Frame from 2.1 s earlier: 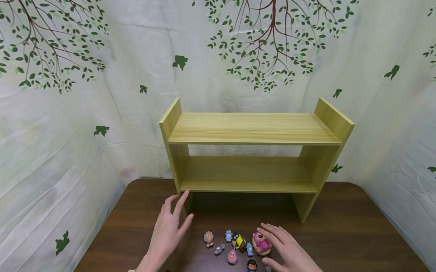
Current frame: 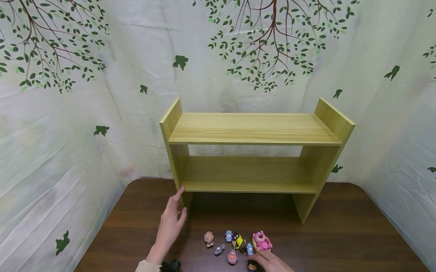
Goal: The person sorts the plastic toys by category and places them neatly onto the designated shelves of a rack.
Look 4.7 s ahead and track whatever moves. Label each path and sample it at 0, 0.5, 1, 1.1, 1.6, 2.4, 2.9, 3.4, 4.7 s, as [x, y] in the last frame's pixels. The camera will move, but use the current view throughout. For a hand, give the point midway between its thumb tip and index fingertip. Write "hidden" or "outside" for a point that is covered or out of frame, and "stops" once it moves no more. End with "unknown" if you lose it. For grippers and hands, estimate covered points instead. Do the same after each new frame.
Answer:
black-haired figure in blue top: [252, 267] [253, 261] [252, 244] [253, 241] [254, 227] [242, 206] [233, 196] [225, 190] [208, 180]
right hand: [243, 266] [244, 257] [242, 241] [243, 238] [243, 224] [233, 203] [226, 194] [218, 188] [201, 178]

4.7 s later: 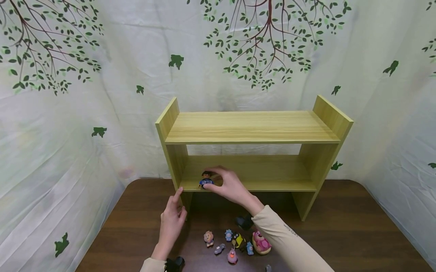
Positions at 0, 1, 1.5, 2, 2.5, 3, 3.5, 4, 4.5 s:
black-haired figure in blue top: [206, 180] [195, 178] stops
right hand: [199, 178] [187, 175] [185, 175] [188, 175] [207, 177] [224, 188] [228, 206] [227, 226] [227, 240]

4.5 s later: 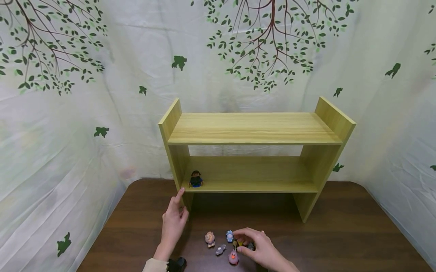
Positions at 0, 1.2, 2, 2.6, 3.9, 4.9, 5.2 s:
small round pink toy: [234, 258] [234, 258] [235, 260] [237, 258] [235, 233] [233, 206] [232, 201]
right hand: [229, 241] [226, 255] [225, 258] [227, 255] [226, 230] [225, 203] [223, 198]

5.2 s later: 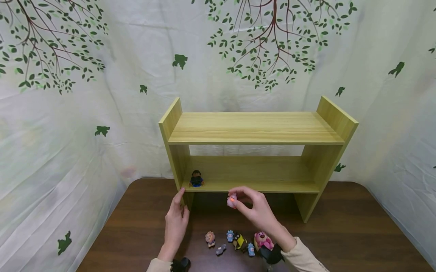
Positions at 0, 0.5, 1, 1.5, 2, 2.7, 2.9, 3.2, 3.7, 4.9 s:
small round pink toy: [232, 201] [227, 189] [224, 182] [221, 180] stops
right hand: [224, 198] [219, 185] [215, 178] [213, 176] [211, 176] [209, 177] [209, 177] [214, 175] [226, 180] [232, 220]

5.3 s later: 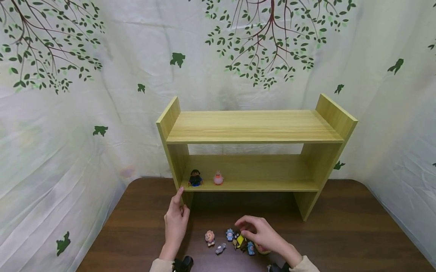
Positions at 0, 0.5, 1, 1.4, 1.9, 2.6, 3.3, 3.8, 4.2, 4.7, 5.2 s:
yellow minion toy: [239, 240] [239, 240] [239, 240] [239, 238] [241, 231] [242, 227] [243, 213] [241, 205] [242, 200] [243, 190] [242, 182]
right hand: [231, 229] [230, 236] [229, 240] [229, 239] [232, 230] [233, 226] [234, 213] [234, 205] [233, 199] [235, 190] [235, 182]

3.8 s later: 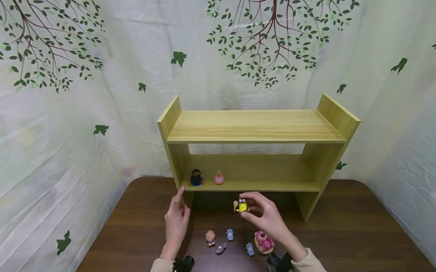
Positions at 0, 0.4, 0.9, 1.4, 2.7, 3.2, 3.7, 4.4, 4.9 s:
yellow minion toy: [243, 206] [243, 200] [244, 190] [243, 182] [241, 173] stops
right hand: [235, 205] [234, 200] [236, 190] [236, 182] [233, 172] [233, 174] [232, 175] [237, 174] [248, 182]

